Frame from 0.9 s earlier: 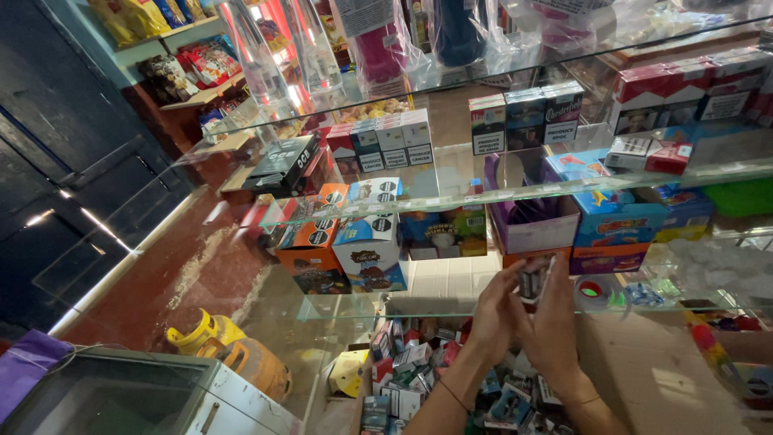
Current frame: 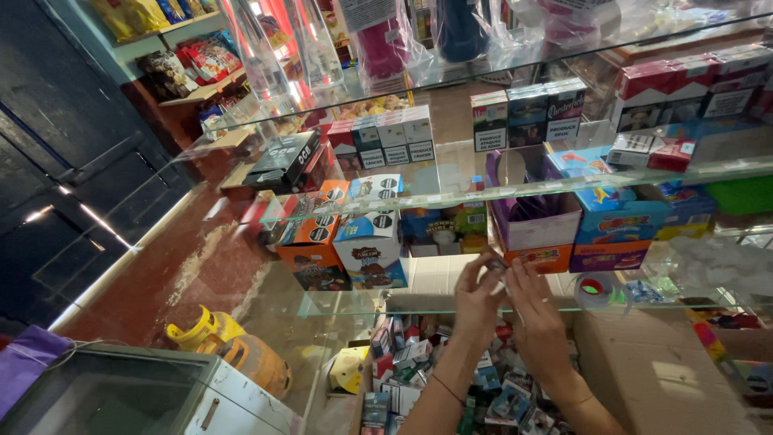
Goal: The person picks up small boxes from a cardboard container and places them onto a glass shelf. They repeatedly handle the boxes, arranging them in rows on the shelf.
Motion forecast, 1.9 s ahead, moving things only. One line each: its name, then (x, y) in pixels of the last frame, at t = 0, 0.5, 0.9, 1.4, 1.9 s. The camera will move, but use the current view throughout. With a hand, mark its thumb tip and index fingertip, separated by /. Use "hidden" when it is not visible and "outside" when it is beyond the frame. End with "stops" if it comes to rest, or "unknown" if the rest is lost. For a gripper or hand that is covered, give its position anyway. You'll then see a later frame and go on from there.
red and white cigarette pack: (496, 271) (483, 266) (503, 267) (484, 268) (538, 284)
left hand: (502, 273)/(494, 259) (474, 261)/(475, 253) (477, 266)/(476, 254) (458, 261)/(483, 252) (493, 265)/(519, 261)
right hand: (516, 303)/(508, 272) (522, 312)/(498, 275) (520, 295)/(539, 259) (536, 295)/(533, 274) (538, 287)/(550, 274)

